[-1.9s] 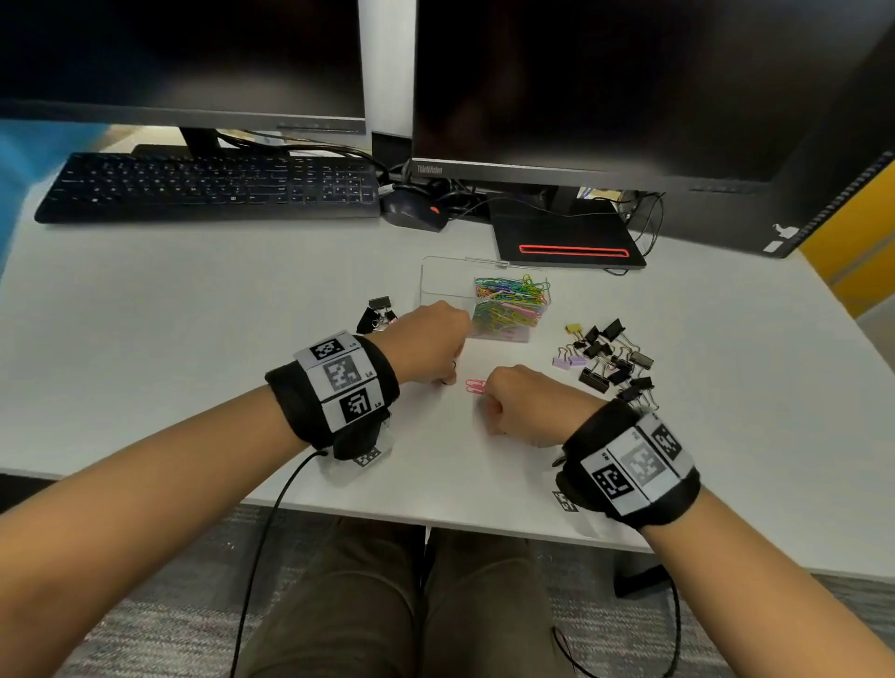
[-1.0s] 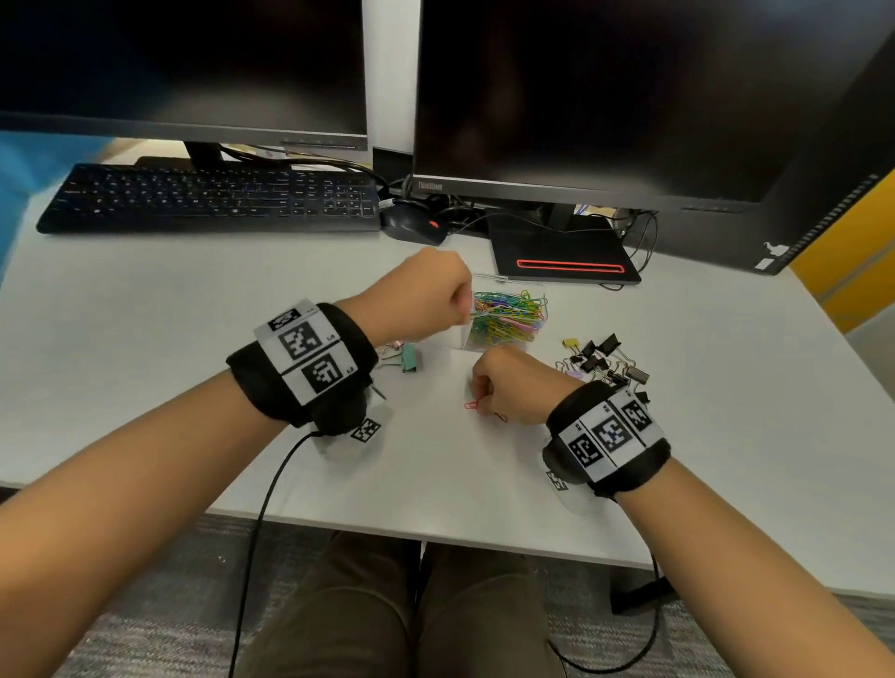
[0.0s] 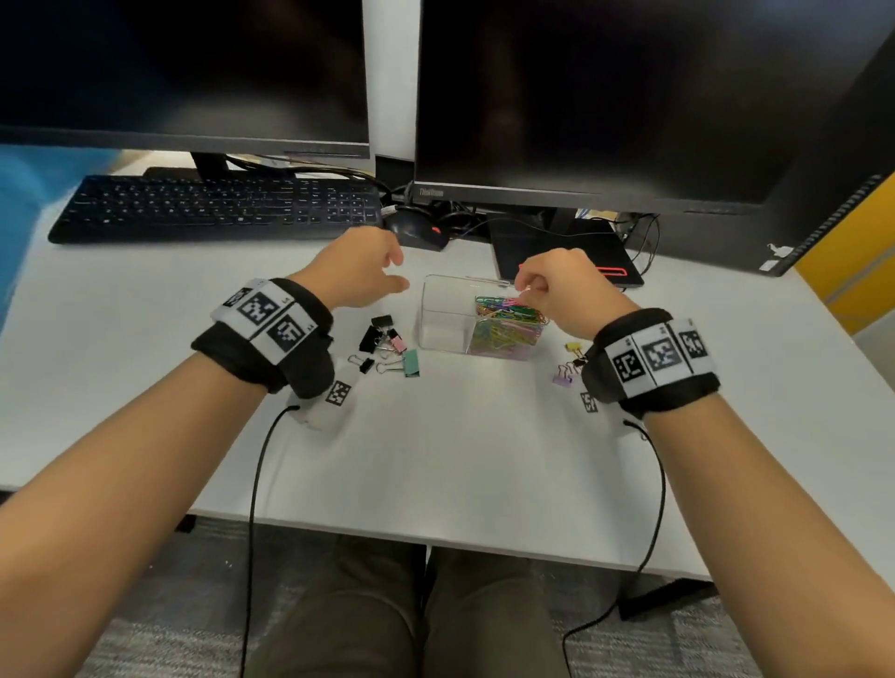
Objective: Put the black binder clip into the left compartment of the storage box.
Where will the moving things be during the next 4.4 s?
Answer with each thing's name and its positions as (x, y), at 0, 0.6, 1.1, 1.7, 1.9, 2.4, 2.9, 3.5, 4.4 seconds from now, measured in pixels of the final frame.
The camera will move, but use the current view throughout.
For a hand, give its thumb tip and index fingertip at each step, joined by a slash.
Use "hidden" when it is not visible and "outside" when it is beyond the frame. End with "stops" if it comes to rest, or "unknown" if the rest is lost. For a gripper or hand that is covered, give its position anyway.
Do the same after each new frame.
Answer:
red paper clip: hidden (472, 441) (472, 441) (471, 468) (467, 465) hidden hidden hidden hidden
yellow binder clip: (573, 348) (573, 348) (573, 348) (573, 348) (573, 348) (573, 348) (573, 348) (573, 348) (544, 339)
mint green binder clip: (411, 362) (411, 362) (440, 394) (483, 447) stops
pink binder clip: (397, 344) (397, 344) (419, 385) (463, 409) stops
purple binder clip: (562, 377) (562, 377) (545, 397) hidden hidden hidden (519, 496) stops
black binder clip: (382, 322) (382, 326) (408, 359) (448, 376) stops
black binder clip: (369, 340) (369, 343) (396, 371) (428, 387) (428, 387) (431, 385) (448, 394) (452, 402) (452, 402)
black binder clip: (612, 347) (612, 347) (576, 353) (552, 355) stops
left hand: (408, 279)/(400, 261) (371, 389)/(401, 325) (388, 404)/(417, 354) (423, 347)/(427, 327) (427, 299)/(418, 286) (428, 386)/(424, 366) (441, 406)/(455, 379) (454, 348)/(443, 343) (441, 312)/(442, 264)
right hand: (523, 290)/(517, 289) (596, 314)/(619, 298) (585, 431)/(576, 359) (491, 453)/(464, 451) (488, 447)/(471, 456) (495, 399)/(490, 411) (551, 283)/(541, 276) (565, 416)/(544, 367) (558, 356)/(532, 330)

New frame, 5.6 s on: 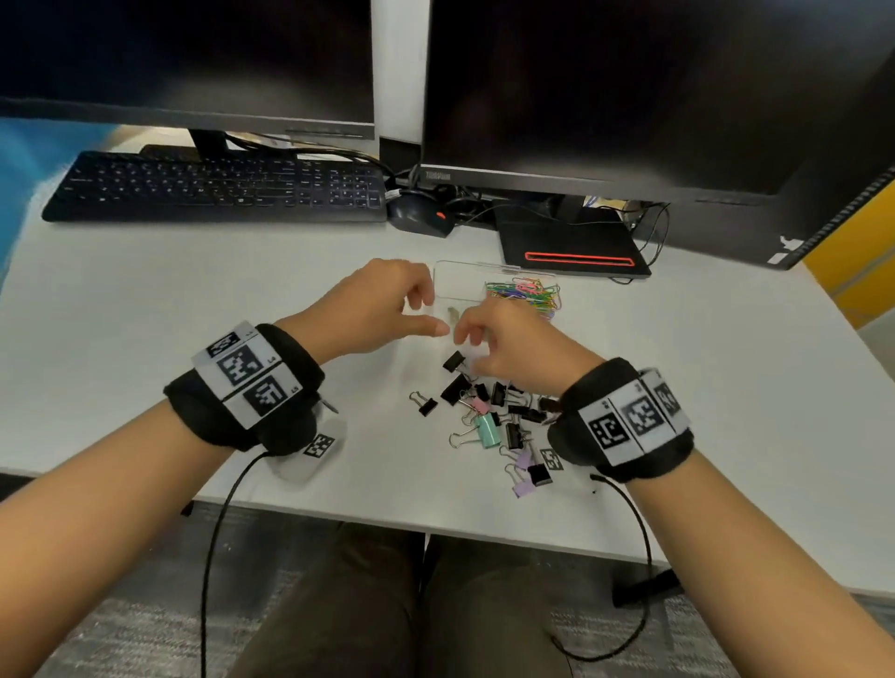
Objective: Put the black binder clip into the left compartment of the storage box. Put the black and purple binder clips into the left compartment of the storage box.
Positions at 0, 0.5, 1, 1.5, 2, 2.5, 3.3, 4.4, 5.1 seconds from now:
large black binder clip: (540, 474) (540, 474) (540, 474) (540, 474) (540, 474) (540, 474) (540, 474) (517, 438) (498, 427)
small black binder clip: (428, 407) (433, 394) (433, 374) (463, 310) (463, 310) (463, 310) hidden hidden hidden
black binder clip: (453, 361) (453, 361) (453, 361) (453, 361) (462, 389) (455, 368) hidden hidden hidden
black binder clip: (456, 390) (472, 385) (482, 379) (489, 384) (490, 379) (506, 349) (448, 300) hidden hidden
left hand: (450, 332)/(433, 304) (430, 409)/(440, 388) (429, 381)/(435, 372) (474, 262)/(470, 236) (470, 383)/(451, 351) (445, 378)/(441, 365) (442, 336)/(429, 219) (447, 307)/(449, 255) (468, 411)/(455, 384)
right hand: (472, 360)/(451, 341) (475, 386)/(468, 378) (485, 382)/(496, 379) (473, 412)/(483, 372) (485, 405)/(491, 380) (494, 368)/(501, 356) (470, 268)/(481, 245) (541, 435)/(534, 362) (535, 397)/(522, 399)

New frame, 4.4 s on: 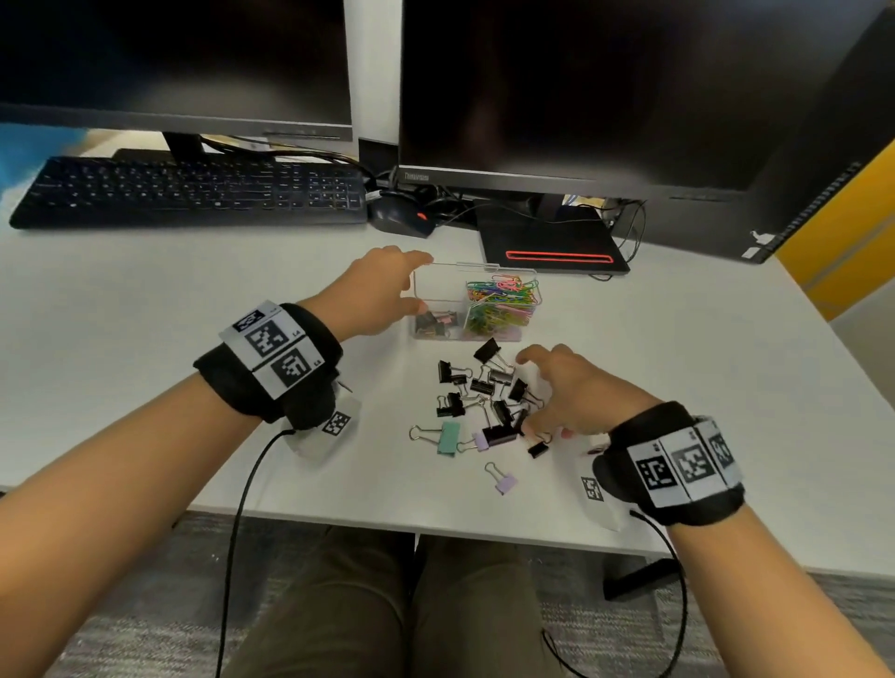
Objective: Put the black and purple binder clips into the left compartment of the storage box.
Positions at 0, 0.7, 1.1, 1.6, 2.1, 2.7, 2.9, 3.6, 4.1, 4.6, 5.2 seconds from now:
large black binder clip: (499, 435) (481, 425) stops
black binder clip: (445, 372) (445, 372) (445, 372) (445, 372) (445, 372) (445, 372) (445, 372) (445, 372) hidden hidden (407, 368)
black binder clip: (502, 412) (502, 412) (502, 412) (502, 412) (502, 412) (502, 412) (486, 398) (488, 388) (492, 387) (497, 391) (453, 262)
small black binder clip: (538, 449) (538, 449) (538, 449) (517, 435) (503, 426) (501, 385) hidden hidden hidden hidden hidden
left hand: (428, 307)/(428, 255) (451, 410)/(438, 384) (433, 397)/(437, 385) (426, 330)/(426, 316) (433, 318)/(403, 301) (415, 395)/(402, 385) (400, 384)/(401, 376) (444, 285)/(442, 258) (441, 362)/(440, 344) (430, 359)/(437, 345) (399, 369)/(407, 362)
right hand: (523, 431)/(516, 359) (517, 394)/(504, 397) (490, 288)/(496, 284) (457, 266)/(461, 268) (507, 426)/(508, 403) (507, 389)/(505, 390) (499, 405)/(495, 391) (509, 390)/(504, 390) (503, 400)/(489, 382) (508, 390)/(498, 383) (455, 269)/(455, 256)

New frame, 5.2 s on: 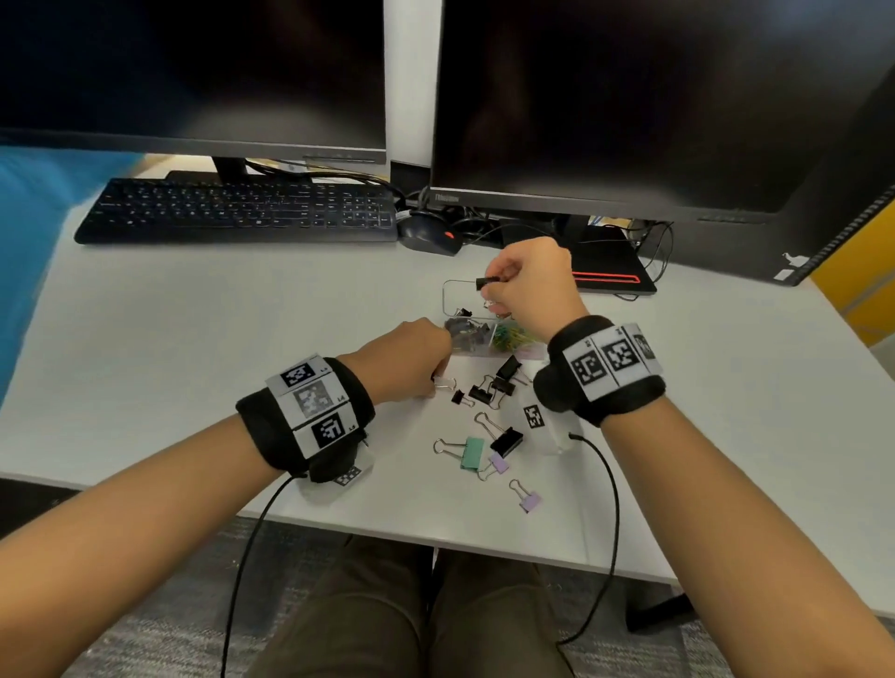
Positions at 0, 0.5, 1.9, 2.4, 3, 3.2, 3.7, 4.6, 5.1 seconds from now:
mint green binder clip: (471, 453) (471, 453) (471, 453) (471, 453) (471, 453) (471, 453) (471, 453) (475, 449) (460, 425)
black binder clip: (509, 368) (509, 368) (492, 284) hidden hidden hidden hidden hidden hidden
black binder clip: (441, 383) (464, 307) hidden hidden hidden hidden hidden hidden hidden
black binder clip: (480, 394) (480, 394) (480, 394) (480, 394) (480, 394) (480, 394) (480, 394) (511, 292) hidden
black binder clip: (502, 386) (502, 386) (502, 386) (502, 386) (511, 377) (515, 302) hidden hidden hidden
left hand: (427, 383)/(434, 376) (475, 290)/(469, 255) (461, 318)/(463, 277) (485, 333)/(470, 311) (448, 378)/(459, 379) (443, 371)/(449, 379) (466, 291)/(463, 274) (477, 472)/(473, 423) (464, 443)/(466, 411)
right hand: (484, 287)/(484, 275) (526, 351)/(502, 343) (483, 277)/(487, 277) (493, 373)/(495, 362) (510, 387)/(523, 381) (508, 313)/(520, 317) (479, 356)/(468, 344) (514, 293)/(500, 278) (493, 402)/(493, 367)

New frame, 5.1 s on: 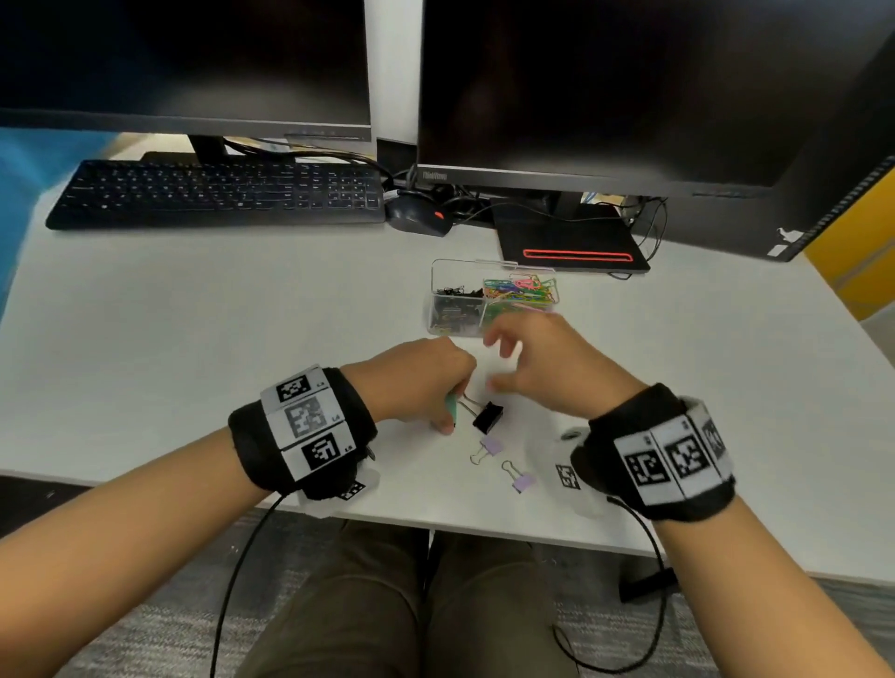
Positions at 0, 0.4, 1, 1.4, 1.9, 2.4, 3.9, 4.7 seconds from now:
mint green binder clip: (452, 407) (450, 381) (461, 324) (470, 282) (470, 282) (470, 282) hidden hidden
purple binder clip: (523, 481) (513, 456) (511, 314) (471, 261) hidden hidden hidden hidden
purple binder clip: (491, 445) (491, 445) (491, 445) (491, 445) (491, 445) (514, 432) (454, 267) hidden
large black binder clip: (488, 417) (488, 417) (488, 417) (488, 417) (489, 411) (539, 359) (467, 263) (467, 263)
left hand: (455, 425)/(457, 393) (453, 388)/(449, 376) (460, 265)/(459, 249) (451, 282)/(439, 276) (472, 403)/(450, 371) (520, 432)/(493, 394) (425, 255)/(437, 265) (459, 288)/(454, 244)
right hand: (484, 384)/(483, 348) (521, 471)/(528, 441) (517, 312)/(500, 311) (479, 251)/(474, 252) (477, 436)/(496, 405) (541, 364)/(536, 363) (520, 248)/(515, 251) (529, 299)/(537, 255)

